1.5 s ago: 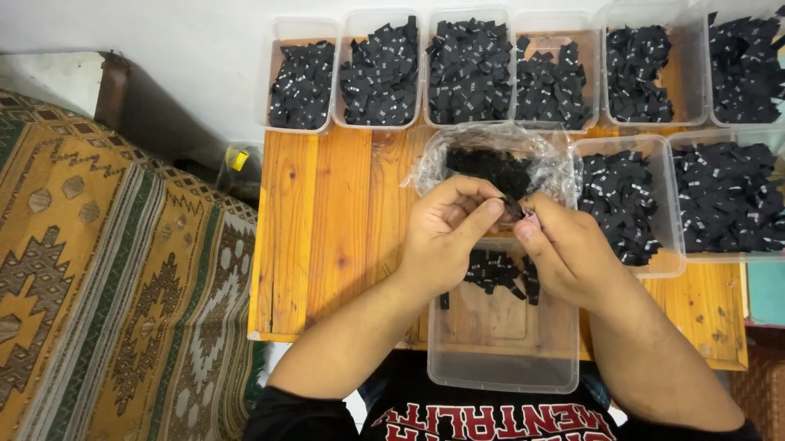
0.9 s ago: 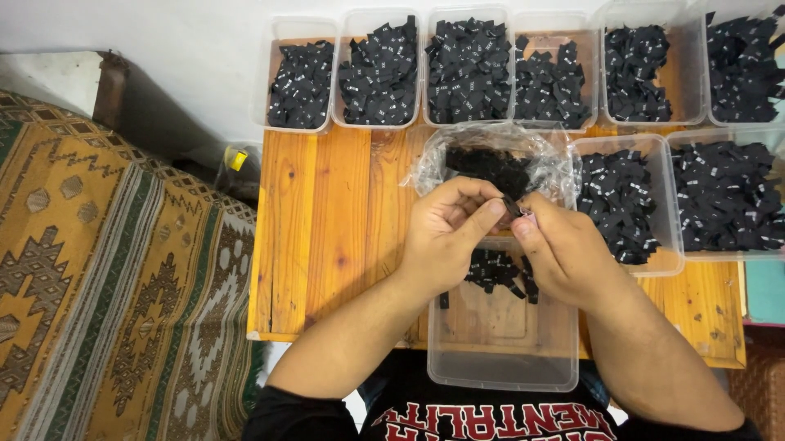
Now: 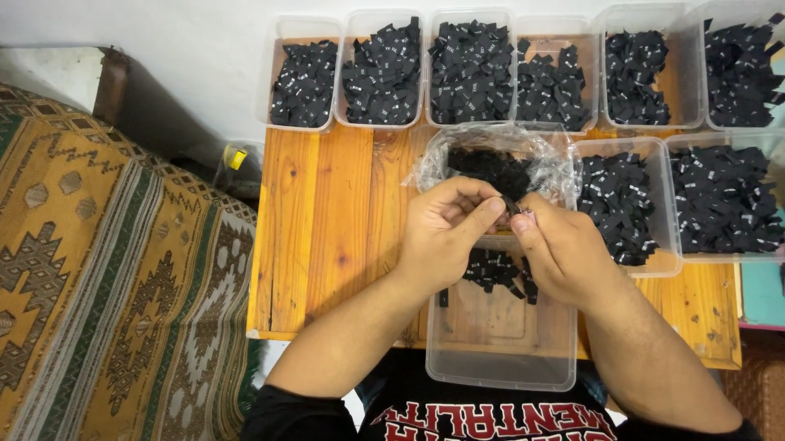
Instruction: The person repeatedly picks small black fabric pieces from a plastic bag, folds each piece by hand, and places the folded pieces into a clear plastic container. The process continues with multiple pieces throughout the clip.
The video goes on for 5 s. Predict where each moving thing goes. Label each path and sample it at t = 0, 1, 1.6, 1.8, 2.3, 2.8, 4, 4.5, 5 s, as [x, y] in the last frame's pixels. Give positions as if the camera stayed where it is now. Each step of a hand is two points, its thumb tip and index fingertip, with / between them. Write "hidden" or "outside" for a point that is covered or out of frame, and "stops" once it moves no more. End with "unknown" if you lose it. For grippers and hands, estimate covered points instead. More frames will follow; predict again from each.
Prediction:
pink thread snips: [525, 213] [535, 206] [528, 208] [529, 208] [545, 199] [545, 198] [551, 201] [582, 212] [569, 212]
small black fabric label: [510, 207] [506, 194] [513, 201] [513, 201] [400, 120] hidden hidden hidden hidden
small black fabric label: hidden hidden hidden hidden hidden hidden hidden [520, 223] [518, 201]
left hand: [502, 198]/[500, 195] [494, 195]/[504, 184] [503, 199]/[503, 190] [504, 200]/[503, 190] [399, 127]/[399, 119] [295, 113]/[295, 89] [503, 275]/[505, 272] [503, 219]/[506, 208] [491, 189]/[499, 185]
right hand: [524, 217]/[520, 235] [530, 211]/[528, 223] [523, 216]/[518, 222] [524, 214]/[520, 225] [530, 201]/[548, 174] [529, 199]/[541, 152] [533, 202]/[556, 167] [552, 218]/[556, 186] [537, 209]/[543, 208]

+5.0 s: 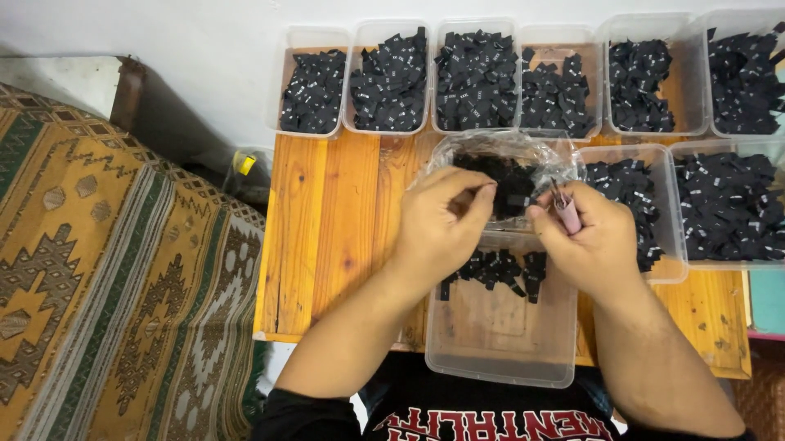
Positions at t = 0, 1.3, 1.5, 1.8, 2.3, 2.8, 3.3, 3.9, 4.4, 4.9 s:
pink thread snips: [567, 212] [565, 216] [565, 217] [565, 213] [536, 217] [535, 217] [534, 216] [542, 210] [546, 206] [551, 207]
small black fabric label: [516, 201] [516, 211] [517, 212] [521, 206] [518, 206] [519, 208] [518, 207] [515, 203] [501, 186] [500, 188]
left hand: [489, 188]/[496, 184] [509, 209]/[512, 179] [512, 212]/[515, 182] [517, 206]/[520, 194] [506, 199]/[511, 192] [513, 202]/[515, 196] [511, 204]/[513, 198] [505, 198]/[509, 193] [492, 185]/[493, 175] [492, 188]/[496, 174]
right hand: [536, 210]/[541, 208] [527, 213]/[535, 197] [528, 212]/[530, 208] [530, 212]/[535, 196] [531, 225]/[526, 225] [530, 221]/[525, 223] [528, 223]/[525, 221] [538, 216]/[532, 224] [537, 207]/[539, 204] [544, 205]/[539, 204]

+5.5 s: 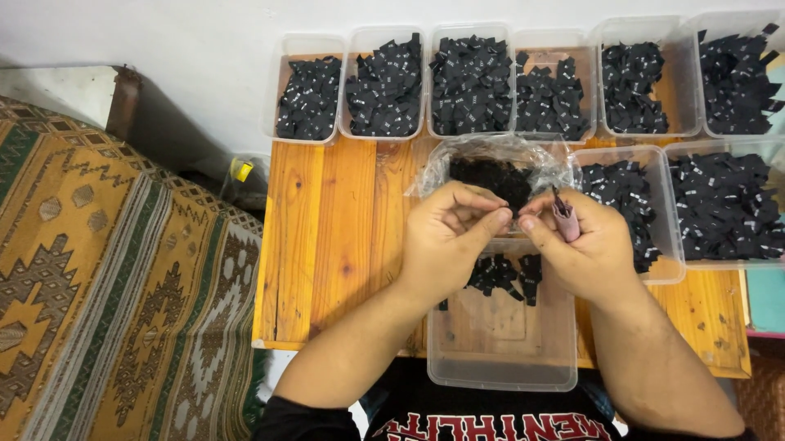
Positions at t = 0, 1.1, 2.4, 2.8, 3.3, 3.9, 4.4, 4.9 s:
pink thread snips: [565, 218] [670, 201] [738, 221] [583, 201] [570, 192] [570, 192] [551, 189] [522, 204]
left hand: [508, 212]/[498, 204] [511, 233]/[531, 237] [539, 287]/[551, 278] [507, 203]/[502, 185] [510, 197]/[513, 192] [514, 198]/[514, 185] [500, 189]/[503, 178] [489, 186]/[494, 179]
right hand: [523, 218]/[527, 213] [629, 193]/[636, 186] [694, 210]/[693, 192] [541, 211]/[544, 191] [527, 198]/[531, 191] [527, 190]/[530, 186] [552, 188]/[526, 184] [518, 208]/[510, 210]

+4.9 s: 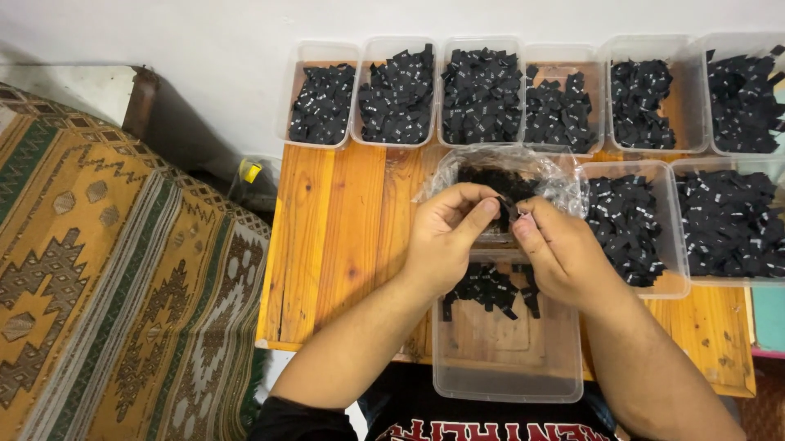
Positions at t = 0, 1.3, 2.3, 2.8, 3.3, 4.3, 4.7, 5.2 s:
pink thread snips: [525, 218] [525, 218] [540, 212] [562, 224] [547, 217] [551, 233] stops
small black fabric label: [507, 209] [509, 211] [515, 211] [518, 219] [517, 213] [521, 224] stops
left hand: [493, 199]/[498, 193] [498, 203]/[500, 196] [508, 208]/[509, 199] [513, 219]/[502, 183] [508, 213]/[510, 203] [512, 222]/[513, 214] stops
right hand: [521, 221]/[513, 223] [521, 222]/[511, 231] [535, 212]/[521, 215] [521, 222]/[525, 214] [563, 221]/[535, 216] [531, 229]/[526, 233] [531, 229]/[527, 235] [537, 226]/[535, 235]

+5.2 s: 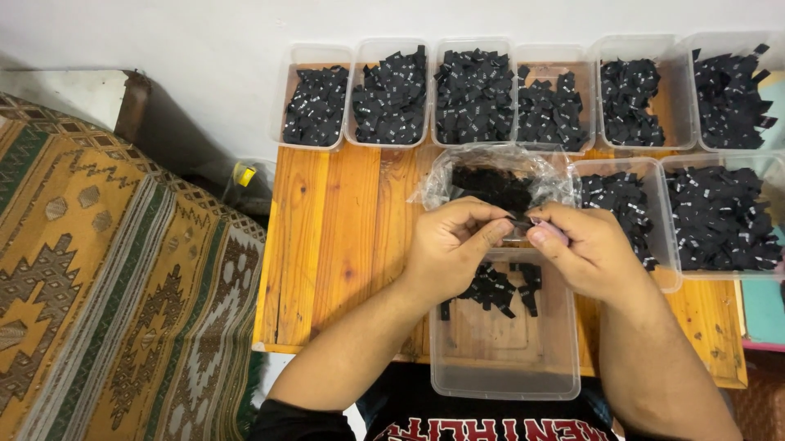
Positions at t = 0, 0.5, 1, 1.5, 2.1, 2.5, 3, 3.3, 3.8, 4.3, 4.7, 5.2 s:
pink thread snips: [547, 229] [546, 230] [553, 227] [578, 212] [737, 183] [762, 188] [726, 181] [603, 215] [579, 207] [575, 208] [541, 213] [538, 215]
small black fabric label: [519, 222] [518, 222] [522, 221] [528, 217] [691, 175] hidden hidden hidden hidden hidden hidden hidden
left hand: [509, 220]/[508, 214] [510, 222]/[510, 216] [510, 221]/[512, 215] [521, 231]/[516, 183] [501, 294]/[497, 302] [495, 288]/[541, 278] [554, 262]/[568, 240] [522, 215]/[522, 187] [506, 207]/[525, 187] [518, 202]/[521, 186] [510, 203]/[510, 193] [515, 208]/[515, 201]
right hand: [529, 222]/[528, 231] [528, 224]/[528, 235] [536, 222]/[532, 226] [535, 213]/[538, 207] [701, 179]/[706, 203] [721, 194]/[751, 223] [681, 170]/[684, 175] [562, 210]/[559, 196] [539, 207]/[543, 203] [533, 202]/[537, 197] [540, 210]/[526, 216] [532, 220]/[523, 229]

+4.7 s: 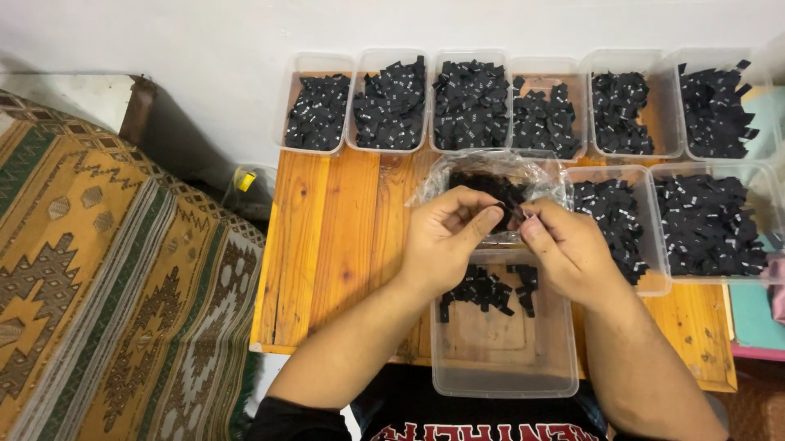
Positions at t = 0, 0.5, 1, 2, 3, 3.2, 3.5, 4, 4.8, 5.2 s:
pink thread snips: [530, 219] [527, 221] [527, 223] [539, 219] [553, 230] [568, 225] [562, 228] [543, 215] [529, 229] [528, 228]
small black fabric label: [510, 213] [511, 217] [513, 219] [512, 214] [517, 225] [517, 222] [521, 232] [509, 210] [513, 223] [512, 224]
left hand: [499, 209]/[500, 199] [504, 214]/[504, 207] [504, 216]/[505, 211] [502, 213]/[504, 201] [516, 224]/[516, 213] [505, 222]/[505, 212] [523, 236]/[524, 212] [497, 212]/[502, 198] [502, 218]/[506, 211] [501, 216]/[504, 212]
right hand: [529, 217]/[516, 223] [521, 226]/[513, 235] [524, 226]/[516, 237] [535, 217]/[528, 230] [516, 233]/[522, 224] [528, 224]/[532, 223] [526, 234]/[532, 232] [547, 219]/[524, 220] [523, 233]/[515, 236] [522, 233]/[516, 240]

